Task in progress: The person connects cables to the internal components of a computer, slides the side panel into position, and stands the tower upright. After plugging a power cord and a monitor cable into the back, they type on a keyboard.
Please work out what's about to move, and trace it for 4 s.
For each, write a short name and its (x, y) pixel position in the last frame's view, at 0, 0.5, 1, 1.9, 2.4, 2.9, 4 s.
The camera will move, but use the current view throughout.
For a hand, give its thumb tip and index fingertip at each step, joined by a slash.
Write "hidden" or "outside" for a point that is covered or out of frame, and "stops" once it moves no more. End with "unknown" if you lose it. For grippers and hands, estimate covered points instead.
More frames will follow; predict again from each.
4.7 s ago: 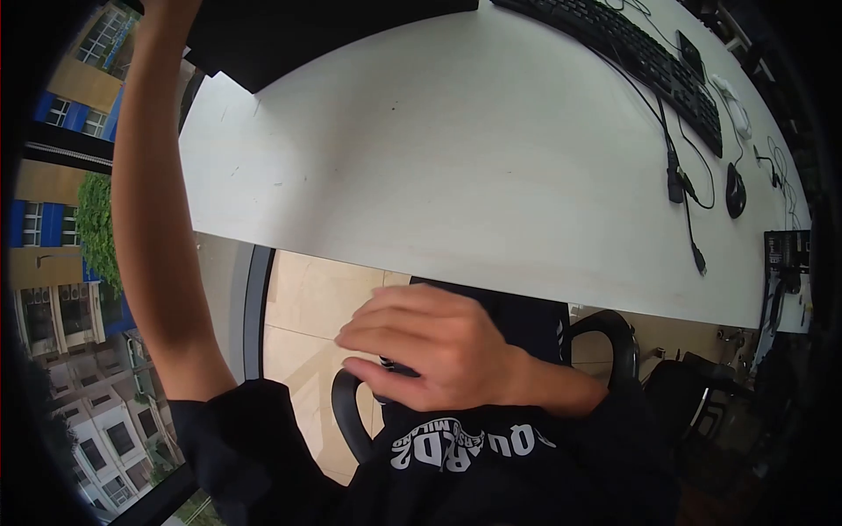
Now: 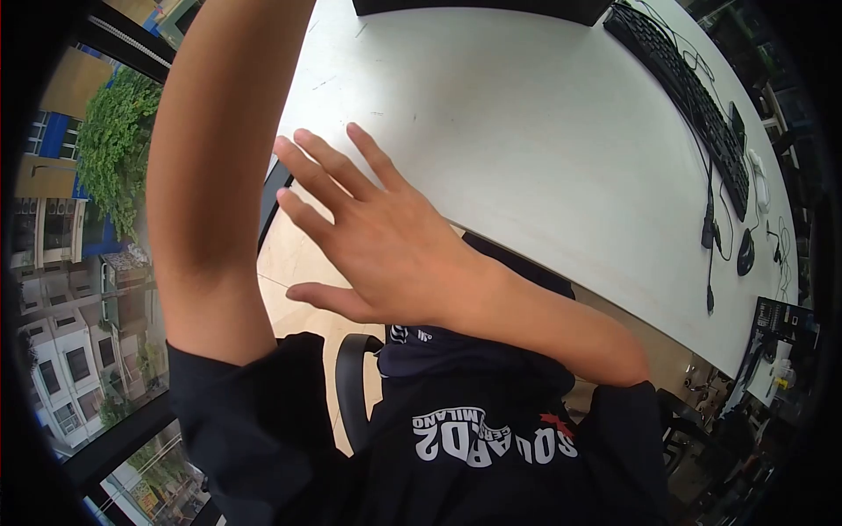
black computer tower: (480, 7) (480, 7) (480, 7) (480, 7) (480, 7) outside outside
black computer side panel: (480, 8) (480, 8) (480, 8) (480, 8) (480, 8) outside outside

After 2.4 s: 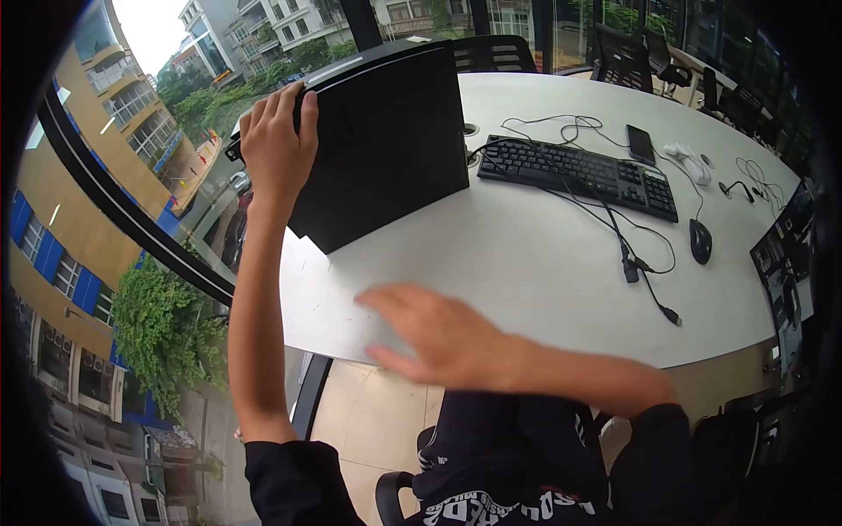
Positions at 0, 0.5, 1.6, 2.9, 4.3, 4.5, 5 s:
black computer side panel: (379, 151) (366, 152) (363, 158) (366, 155) (369, 160) (381, 148) (367, 151)
left hand: (313, 95)/(300, 84) (302, 110)/(281, 93) (250, 147)/(258, 140) (259, 132)/(251, 129) (276, 123)/(258, 133) (281, 120)/(250, 132) (233, 128)/(208, 143)
right hand: (375, 343)/(368, 292) (416, 53)/(446, 47) (420, 46)/(418, 56) (410, 55)/(407, 50) (419, 50)/(424, 57) (449, 47)/(432, 45) (312, 74)/(292, 58)

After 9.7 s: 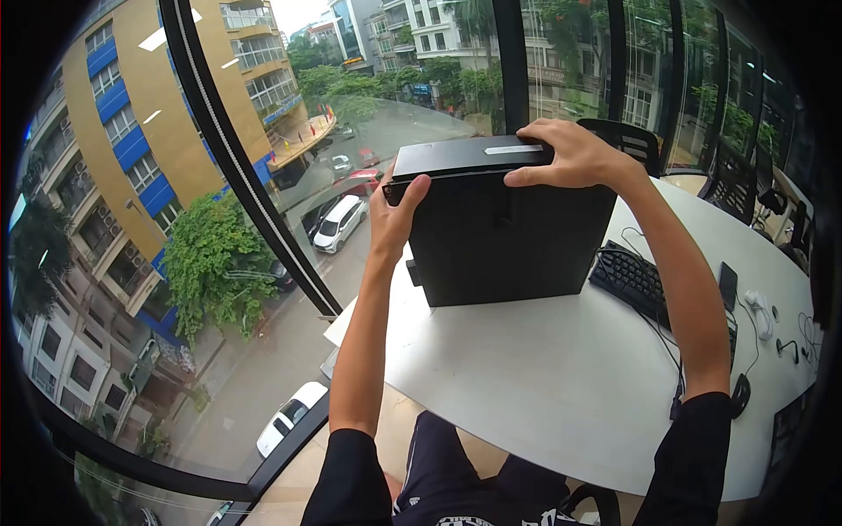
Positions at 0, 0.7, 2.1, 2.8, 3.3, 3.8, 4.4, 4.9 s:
black computer tower: (500, 224) (508, 233) (496, 228) (498, 249) (498, 275) stops
black computer side panel: (503, 237) (511, 243) (510, 239) (532, 264) (540, 267) (540, 267) hidden hidden
thick black power cord: (678, 398) (678, 398) (678, 398) (678, 396) (679, 394) (631, 402) (501, 381) (487, 367)
thin black monitor cable: (704, 418) (704, 418) (704, 418) (704, 418) (684, 409) (580, 418) (485, 410) (467, 408)
left hand: (423, 178)/(409, 160) (430, 180)/(420, 182) (485, 214)/(418, 213) (547, 250)/(461, 226) (467, 336)/(452, 318) (474, 365)/(468, 347) (474, 399)/(477, 385) (433, 270)/(431, 236)
right hand: (512, 187)/(530, 136) (511, 183)/(529, 138) (547, 220)/(556, 214) (542, 254)/(532, 252) (685, 390)/(680, 386) (637, 407)/(636, 392) (496, 388)/(510, 391) (483, 355)/(475, 377)

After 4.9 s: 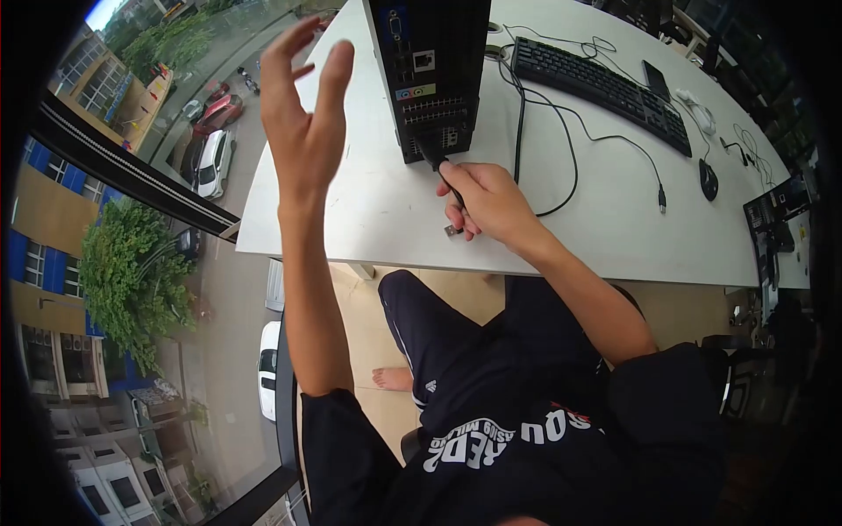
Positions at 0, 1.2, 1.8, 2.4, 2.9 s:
black computer tower: (429, 72) (428, 70) (428, 51) (431, 42) (434, 41)
thick black power cord: (450, 181) (456, 198) (472, 201) stops
thin black monitor cable: (471, 226) (502, 256) (576, 304) (496, 103) (422, 112)
left hand: (344, 52)/(325, 23) outside outside stops
right hand: (443, 164)/(442, 198) (473, 234)/(478, 213) (543, 279)/(540, 263) (448, 88)/(464, 102) (417, 96)/(438, 101)

